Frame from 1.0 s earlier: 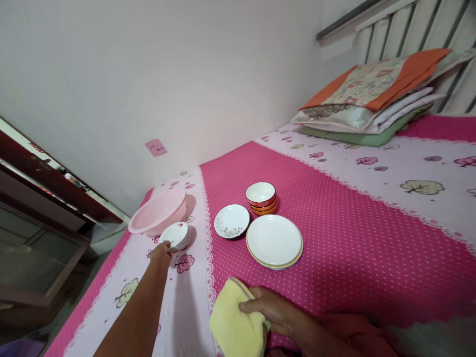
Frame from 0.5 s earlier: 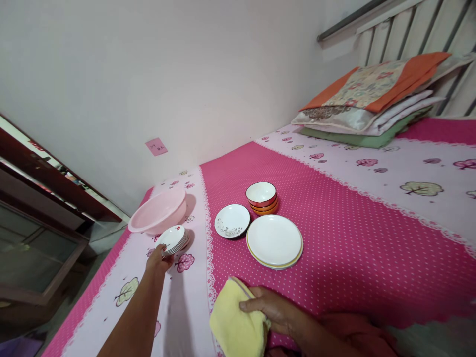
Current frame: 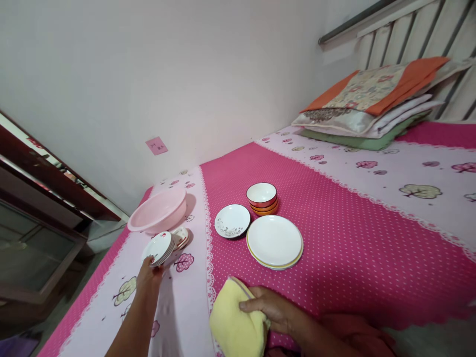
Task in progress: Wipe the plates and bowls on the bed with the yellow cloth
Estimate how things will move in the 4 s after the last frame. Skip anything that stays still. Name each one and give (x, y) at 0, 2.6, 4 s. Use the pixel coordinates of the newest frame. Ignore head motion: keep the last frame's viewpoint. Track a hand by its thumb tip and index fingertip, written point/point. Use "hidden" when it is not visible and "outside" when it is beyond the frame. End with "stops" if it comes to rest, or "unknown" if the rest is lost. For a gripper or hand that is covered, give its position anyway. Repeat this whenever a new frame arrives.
yellow cloth: (237, 319) (237, 337) (236, 339)
stack of white plates with red flowers: (159, 249) (229, 279) (229, 279)
small white square dish with red motif: (180, 236) hidden (219, 268)
pink square cat dish: (181, 243) hidden (231, 271)
right hand: (240, 313)/(234, 308) (241, 344)/(231, 332) (241, 344)/(232, 330)

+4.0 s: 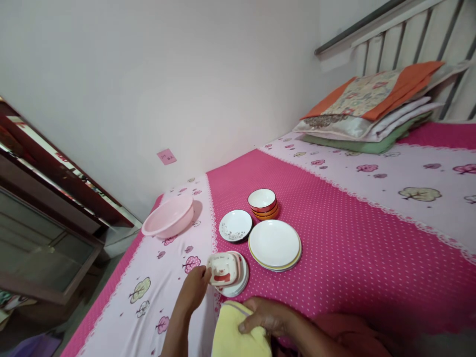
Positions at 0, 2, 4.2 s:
yellow cloth: (238, 333) (209, 245) (241, 268)
small white square dish with red motif: (222, 268) (209, 259) (221, 249)
left hand: (212, 266)/(206, 282) (198, 248)/(206, 240) (226, 258)/(212, 232)
right hand: (242, 337)/(234, 326) (224, 255)/(209, 245) (231, 253)/(225, 253)

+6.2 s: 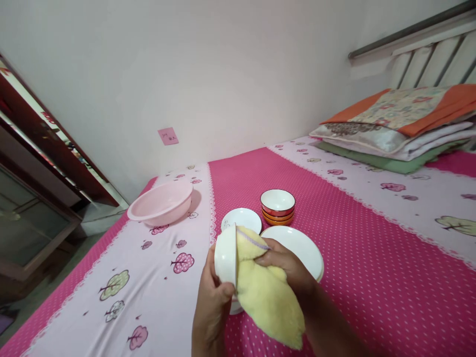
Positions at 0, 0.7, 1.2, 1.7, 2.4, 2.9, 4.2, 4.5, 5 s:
yellow cloth: (266, 288) (259, 287) (272, 240) (265, 284) (275, 284) (279, 272) (260, 248) (239, 251) (244, 241)
small white square dish with red motif: (227, 258) (223, 258) (214, 250) (223, 251) (237, 253) (239, 257) (230, 246) (221, 248) (232, 246)
left hand: (235, 284)/(227, 236) (217, 262)/(219, 236) (196, 253)/(208, 234) unknown
right hand: (256, 259)/(240, 248) (247, 266)/(237, 259) (273, 242)/(262, 223) (254, 260)/(240, 255) (256, 256)/(243, 246) (261, 245)/(251, 234) (264, 251)/(255, 247) (253, 267)/(239, 272) (250, 254)/(238, 244)

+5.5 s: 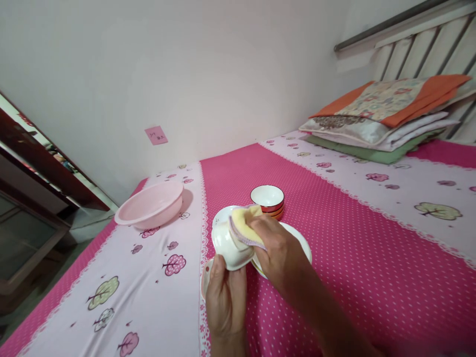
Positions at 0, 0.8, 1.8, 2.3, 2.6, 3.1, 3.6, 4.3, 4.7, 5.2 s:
yellow cloth: (245, 225) (241, 234) (250, 255) (243, 280) (326, 202) (322, 197) (325, 196) (336, 194) (338, 194) (342, 194)
small white square dish with red motif: (231, 243) (225, 246) (215, 245) (217, 240) (200, 251) (207, 241) (236, 214) (236, 202) (273, 182) (273, 194)
left hand: (220, 250)/(221, 229) (215, 251)/(218, 232) (198, 254)/(199, 232) (223, 251)/(223, 241) (181, 260)/(185, 242) (195, 244)/(201, 240) (231, 223)/(235, 221) (231, 213)/(235, 209) (265, 190)/(268, 197) (271, 205)/(266, 204)
right hand: (256, 238)/(244, 232) (249, 246)/(242, 252) (258, 252)/(243, 244) (245, 260)/(235, 255) (340, 197)/(340, 184) (342, 190)/(340, 184) (347, 189)/(342, 185) (358, 188)/(353, 182) (359, 188)/(357, 183) (365, 187)/(359, 182)

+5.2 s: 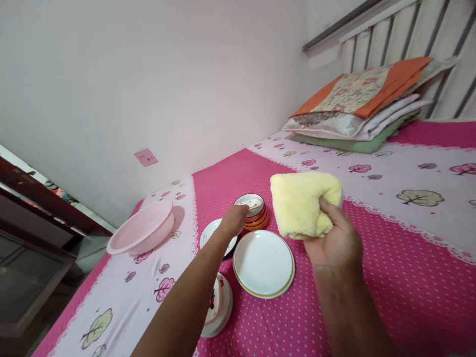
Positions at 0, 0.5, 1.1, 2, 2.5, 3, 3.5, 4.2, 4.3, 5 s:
yellow cloth: (303, 204) (301, 204) (299, 203) (293, 206) (287, 207) (277, 210) (253, 229) (203, 247) (181, 252) (205, 262)
pink square cat dish: (213, 299) (213, 299) (213, 299) (213, 299) (208, 300) (199, 267) (209, 261) (177, 272) (176, 272) (186, 270)
left hand: (253, 216)/(249, 214) (255, 215)/(248, 219) (255, 212)/(252, 212) (195, 261)/(196, 262) (197, 296)/(187, 313) (203, 277)/(195, 264) (186, 265)/(198, 247) (163, 276)/(170, 258) (166, 275)/(170, 257) (194, 277)/(187, 252)
right hand: (318, 196)/(317, 190) (318, 196)/(318, 191) (314, 196)/(314, 189) (308, 197)/(307, 193) (303, 199)/(301, 195) (291, 201)/(291, 195) (260, 211)/(260, 203) (207, 251)/(196, 235) (192, 265)/(170, 255) (197, 263)/(196, 267)

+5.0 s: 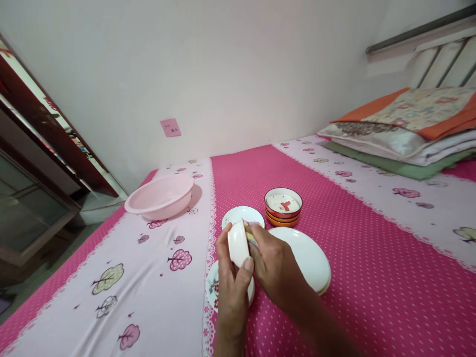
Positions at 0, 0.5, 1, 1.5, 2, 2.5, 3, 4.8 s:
yellow cloth: (252, 241) (283, 300) (265, 255) (252, 223) (278, 271) (264, 251) (249, 261) hidden
pink square cat dish: (238, 244) (246, 254) (241, 252) (261, 260) (254, 250) (257, 256) (252, 244) (244, 257)
left hand: (250, 253)/(231, 226) (263, 272)/(239, 229) (214, 248)/(225, 231) (240, 248)/(246, 233) (237, 249)/(229, 226) (233, 243)/(243, 227) (239, 246)/(242, 235) (215, 245)/(228, 234)

